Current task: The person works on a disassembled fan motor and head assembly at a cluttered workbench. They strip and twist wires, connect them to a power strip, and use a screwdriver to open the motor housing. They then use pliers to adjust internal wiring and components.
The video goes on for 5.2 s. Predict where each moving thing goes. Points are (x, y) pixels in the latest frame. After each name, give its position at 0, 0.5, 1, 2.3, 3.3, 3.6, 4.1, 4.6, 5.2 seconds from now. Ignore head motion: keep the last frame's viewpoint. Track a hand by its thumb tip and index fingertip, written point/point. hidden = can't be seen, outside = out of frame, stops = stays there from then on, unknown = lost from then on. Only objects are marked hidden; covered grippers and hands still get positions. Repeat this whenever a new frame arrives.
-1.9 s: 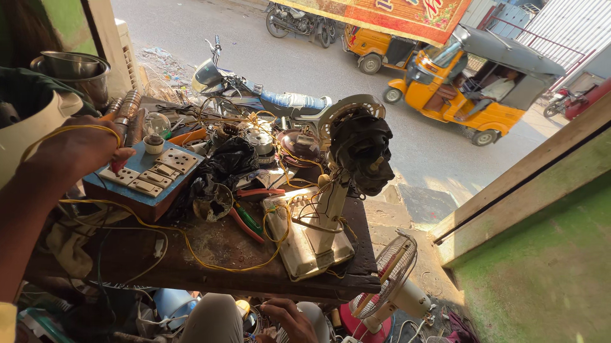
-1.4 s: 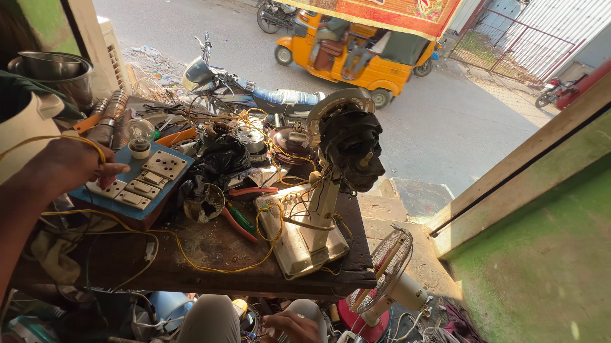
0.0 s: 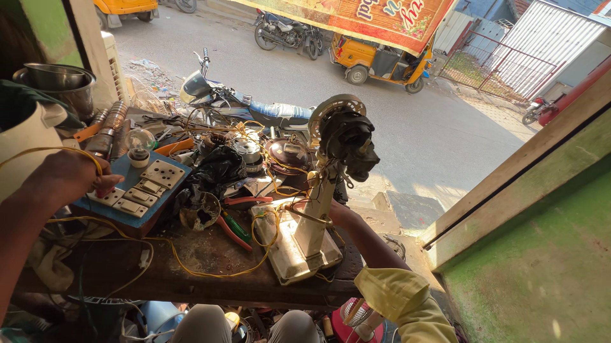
cream table fan body with motor: (318, 202) (318, 202) (318, 202) (318, 202) (318, 202) (318, 202) (316, 209) (317, 203) (292, 181)
yellow test wire with red plug: (168, 241) (169, 240) (170, 241) (170, 241) (168, 241) (167, 240) (168, 240) (169, 234) (191, 267)
left hand: (124, 179)/(102, 192) (125, 179)/(101, 192) (135, 201)/(96, 191) (141, 207)/(100, 180) (117, 188)/(88, 187) (116, 187)/(86, 188) (120, 170)/(97, 181) (251, 166)/(247, 130) (242, 115)/(231, 111)
right hand: (306, 214)/(300, 205) (311, 206)/(300, 203) (311, 207)/(301, 205) (304, 199)/(291, 200) (318, 218)/(314, 209) (331, 224)/(325, 214) (304, 249)/(316, 224) (302, 225)/(305, 219) (290, 203)/(303, 185)

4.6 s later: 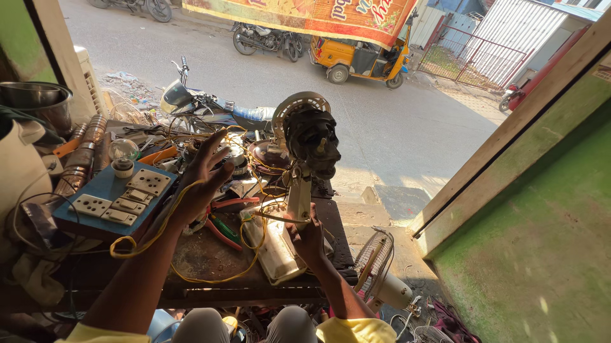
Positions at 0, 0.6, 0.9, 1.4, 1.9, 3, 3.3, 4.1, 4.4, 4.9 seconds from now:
cream table fan body with motor: (299, 198) (272, 179) (258, 178) (248, 190) (256, 186) (256, 186) (256, 186) (259, 186) (249, 189) (231, 188)
yellow test wire with red plug: (153, 240) (181, 272) (174, 270) (174, 267) (178, 250) (191, 228) stops
green-handled screwdriver: (220, 226) (220, 226) (220, 226) (220, 226) (220, 226) (211, 227) (215, 245) (339, 274) (367, 274) (326, 271)
metal fan base cover plate: hidden (304, 250) (291, 236) (283, 236) (291, 226) (291, 226) (291, 226) (295, 227) (280, 230) (250, 236)
left hand: (229, 166)/(224, 133) (219, 119)/(208, 116) (207, 133)/(199, 132) (177, 150)/(193, 154) (191, 161)/(179, 158) (213, 255)/(213, 239) (216, 252)/(214, 229) (282, 237)/(267, 203) (258, 241)/(251, 207) (218, 240)/(212, 203)
right hand: (287, 221)/(290, 216) (273, 201)/(286, 183) (260, 195)/(272, 176) (243, 177)/(257, 175) (211, 251)/(212, 231) (208, 237)/(212, 233) (205, 271)/(202, 255) (382, 290)/(390, 288) (362, 308)/(370, 297) (337, 300)/(342, 276)

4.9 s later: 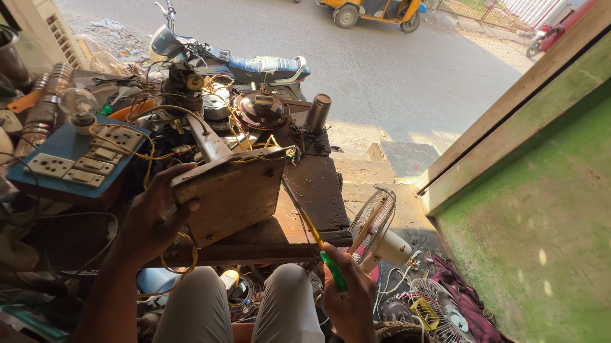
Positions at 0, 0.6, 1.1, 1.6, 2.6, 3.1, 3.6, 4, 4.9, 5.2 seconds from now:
green-handled screwdriver: (316, 236) (319, 234) (315, 227) (319, 232) (326, 239) (324, 242) (321, 233) (326, 241) (359, 249) (346, 253)
left hand: (198, 205)/(188, 164) (237, 211)/(198, 165) (234, 213)/(210, 177) (301, 256)/(298, 243) (311, 230)/(322, 227) (308, 226)/(318, 213) (269, 190)/(284, 183) (267, 190)/(281, 182) (298, 201)/(311, 202) (291, 204)/(307, 202)
right hand: (327, 265)/(332, 243) (329, 261)/(332, 243) (325, 260)/(328, 240) (326, 256)/(343, 236) (342, 278)/(359, 260) (336, 275)/(351, 259) (333, 270)/(343, 254) (332, 270)/(347, 253) (375, 274)/(384, 271) (362, 286)/(370, 280)

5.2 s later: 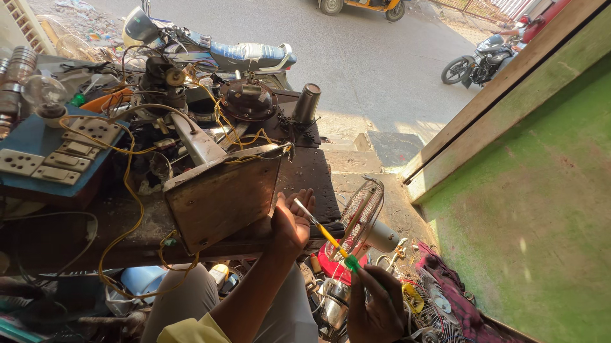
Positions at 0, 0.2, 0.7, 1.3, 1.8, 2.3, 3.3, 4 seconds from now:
green-handled screwdriver: (336, 245) (287, 268) (244, 291) (243, 296) (241, 293) (238, 300) (238, 292) (239, 291)
left hand: (280, 195)/(295, 193) (260, 218)/(278, 210) (221, 263)/(227, 255) (217, 262)/(222, 252) (221, 261)/(226, 251) (221, 270)/(231, 267) (226, 271)/(239, 265) (198, 228)/(206, 222)
right hand: (352, 277)/(360, 271) (309, 299)/(316, 293) (257, 326)/(259, 324) (250, 329)/(249, 325) (252, 325)/(248, 307) (250, 337)/(237, 330) (256, 328)/(245, 315) (251, 312)/(257, 296)

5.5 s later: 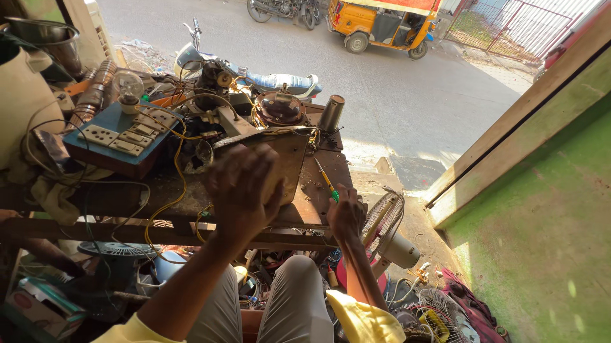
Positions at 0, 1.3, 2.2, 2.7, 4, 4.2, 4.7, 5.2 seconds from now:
green-handled screwdriver: (329, 185) (302, 155) (281, 85) (458, 245) (370, 294) (396, 284) (385, 223) (365, 212)
metal fan base cover plate: (275, 170) (271, 179) (280, 183) (286, 223) (263, 280) (393, 220) (365, 181) (334, 178)
left hand: (282, 184)/(275, 164) (267, 171)/(252, 147) (276, 181)/(264, 169) (269, 247)/(258, 241) (232, 341)/(185, 340) (232, 310)/(206, 299) (229, 276)/(213, 262) (219, 222)/(204, 210)
right hand: (333, 198)/(341, 187) (311, 157)/(333, 150) (269, 38)/(278, 13) (407, 216)/(448, 215) (329, 298)/(344, 282) (402, 260)/(428, 263) (375, 207)/(375, 203) (344, 206)/(346, 197)

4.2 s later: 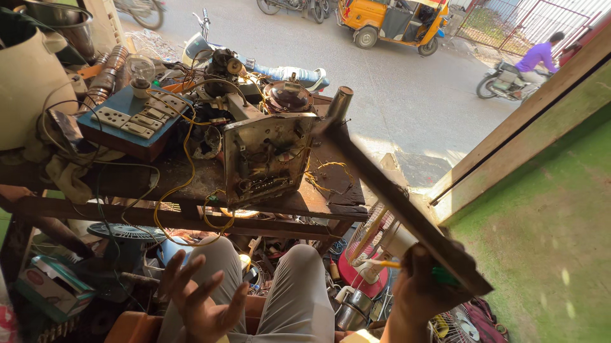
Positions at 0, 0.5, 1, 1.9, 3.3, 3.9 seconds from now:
green-handled screwdriver: (406, 268) (394, 211) (373, 200) (387, 214) (354, 179) (348, 164)
metal fan base cover plate: (406, 205) (375, 169) (343, 165) (338, 162) stops
left hand: (244, 286)/(220, 274) (241, 255)/(226, 240) (231, 202)/(217, 190) (249, 191)/(244, 185) (238, 205)/(232, 201) (240, 203)/(233, 199)
right hand: (412, 245)/(438, 248) (384, 195)/(385, 191) (353, 193)/(354, 184) (427, 228)/(410, 208) (353, 188)/(361, 180) (354, 172)/(359, 165)

